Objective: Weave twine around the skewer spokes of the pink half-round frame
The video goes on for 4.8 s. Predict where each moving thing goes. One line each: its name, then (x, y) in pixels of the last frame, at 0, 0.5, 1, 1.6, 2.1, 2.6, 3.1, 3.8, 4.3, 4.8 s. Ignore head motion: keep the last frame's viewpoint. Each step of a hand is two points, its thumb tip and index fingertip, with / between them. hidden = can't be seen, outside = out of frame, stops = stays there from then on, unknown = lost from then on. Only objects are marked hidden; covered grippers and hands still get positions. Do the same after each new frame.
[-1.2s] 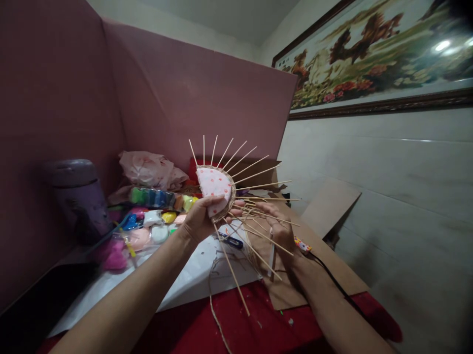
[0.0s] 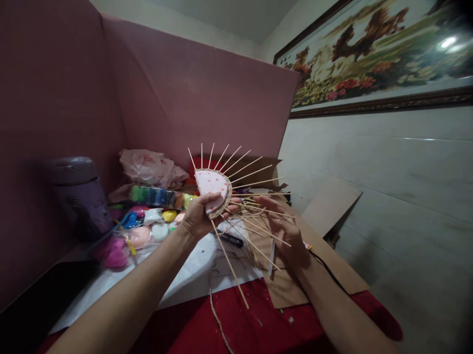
pink half-round frame with skewer spokes: (214, 192) (218, 193) (221, 194) (220, 189) (222, 189) (223, 190) (223, 189) (224, 190) (215, 183) (216, 183)
colorful patterned hot glue gun: (298, 242) (298, 242) (298, 242) (298, 242) (298, 242) (298, 242) (298, 242) (298, 242) (283, 231) (290, 217)
length of tan twine: (248, 242) (245, 232) (245, 230) (245, 230) (246, 232) (243, 228) (244, 228) (262, 246) (257, 248) (252, 249)
left hand: (221, 196)/(233, 193) (223, 198)/(236, 196) (227, 202)/(239, 199) (226, 198)/(239, 199) (226, 205)/(240, 196) (224, 197)/(238, 198) (224, 198)/(239, 200) (226, 199)/(239, 201) (216, 192)/(232, 194) (215, 191)/(230, 191)
right hand: (272, 213)/(263, 198) (264, 212)/(264, 216) (260, 214)/(260, 219) (258, 216)/(260, 224) (256, 216)/(258, 222) (256, 218)/(257, 224) (254, 218)/(255, 223) (274, 204)/(269, 207) (284, 235)/(283, 227) (293, 221)/(298, 212)

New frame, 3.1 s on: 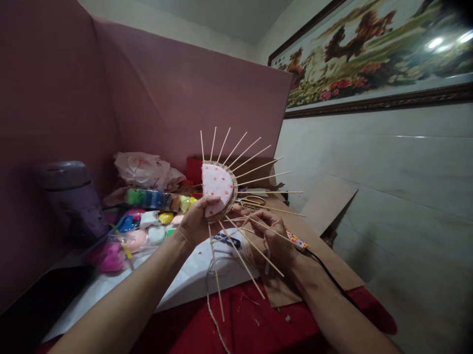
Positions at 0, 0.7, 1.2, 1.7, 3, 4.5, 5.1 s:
pink half-round frame with skewer spokes: (219, 190) (219, 191) (211, 185) (211, 184) (216, 187) stops
colorful patterned hot glue gun: (289, 236) (289, 236) (279, 230) (285, 216) (266, 228) stops
length of tan twine: (240, 228) (259, 246) (253, 249) (248, 250) (244, 251) stops
left hand: (220, 199)/(235, 200) (222, 200)/(234, 202) (212, 193)/(227, 195) (210, 192)/(226, 192) (218, 200)/(232, 204) stops
right hand: (251, 219)/(251, 223) (270, 204)/(265, 207) (281, 234)/(280, 226) (290, 220)/(294, 211) (266, 241)/(275, 260) stops

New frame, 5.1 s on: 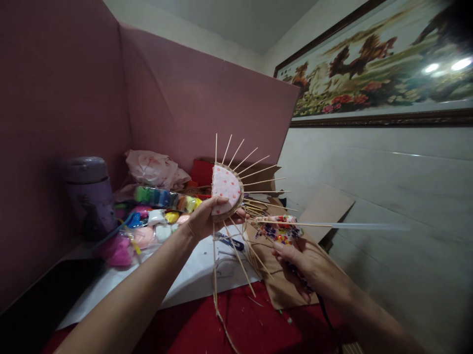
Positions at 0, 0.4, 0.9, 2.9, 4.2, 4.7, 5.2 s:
pink half-round frame with skewer spokes: (227, 191) (227, 191) (227, 191) (218, 181) (224, 180) (223, 184) (226, 189)
colorful patterned hot glue gun: (281, 230) (281, 228) (280, 228) (305, 229) (291, 233) stops
length of tan twine: (251, 254) (251, 253) (250, 254) (253, 257) (240, 239) (243, 248) (248, 254)
left hand: (228, 201)/(242, 207) (229, 201)/(242, 208) (228, 201)/(242, 207) (215, 190)/(233, 190) (223, 187)/(239, 187) (221, 192)/(236, 191) (223, 196)/(238, 197)
right hand: (275, 242)/(284, 263) (275, 241)/(282, 262) (273, 239)/(280, 261) (301, 233)/(297, 230) (251, 220)/(244, 201) (249, 215)/(250, 222) (258, 217)/(261, 224)

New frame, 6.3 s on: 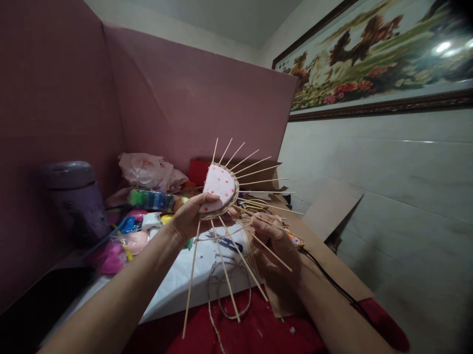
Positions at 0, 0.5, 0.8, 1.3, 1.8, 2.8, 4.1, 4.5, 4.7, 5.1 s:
right hand: (251, 221)/(266, 230) (251, 220)/(262, 229) (250, 220)/(258, 229) (248, 223)/(258, 231) (248, 224)/(257, 232) (250, 223)/(247, 224) stops

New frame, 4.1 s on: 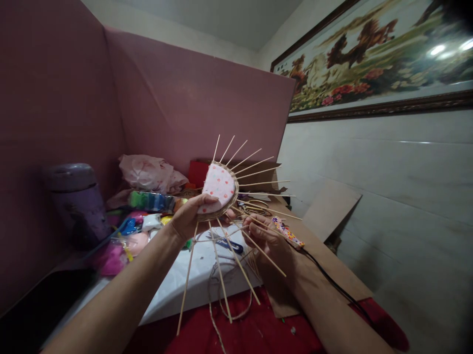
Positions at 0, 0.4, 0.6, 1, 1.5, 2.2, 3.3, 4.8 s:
pink half-round frame with skewer spokes: (219, 190) (219, 190) (220, 191) (220, 191) (210, 184) (194, 176) (198, 186) (212, 190)
length of tan twine: (245, 258) (244, 258) (245, 259) (244, 258) (245, 256) (249, 258) (279, 248) (272, 259)
left hand: (217, 200)/(232, 201) (217, 200)/(232, 200) (217, 200)/(232, 201) (218, 201)/(232, 201) (207, 194)/(222, 194) (191, 185)/(207, 182) (196, 197)/(205, 197) (208, 201)/(221, 205)
right hand: (249, 225)/(249, 226) (249, 226)/(248, 226) (249, 227)/(248, 227) (248, 228)/(248, 226) (248, 228)/(247, 217) (250, 219)/(251, 223) (263, 207)/(266, 206) (250, 215)/(254, 217)

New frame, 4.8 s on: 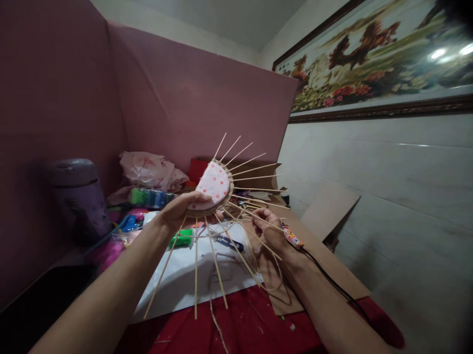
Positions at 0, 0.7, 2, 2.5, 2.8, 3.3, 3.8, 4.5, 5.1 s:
colorful patterned hot glue gun: (290, 236) (290, 236) (290, 236) (290, 236) (290, 236) (290, 236) (290, 236) (284, 231) (281, 229)
length of tan twine: (272, 258) (282, 267) (283, 269) (284, 268) (283, 267) (282, 265) (282, 263) (285, 259) (287, 266)
right hand: (251, 214)/(255, 216) (249, 219)/(248, 220) (254, 221)/(250, 222) (253, 219)/(251, 219) (254, 217)/(250, 220) (254, 218)/(253, 218) (263, 216)/(260, 216) (270, 201)/(262, 207) (280, 235)/(285, 227)

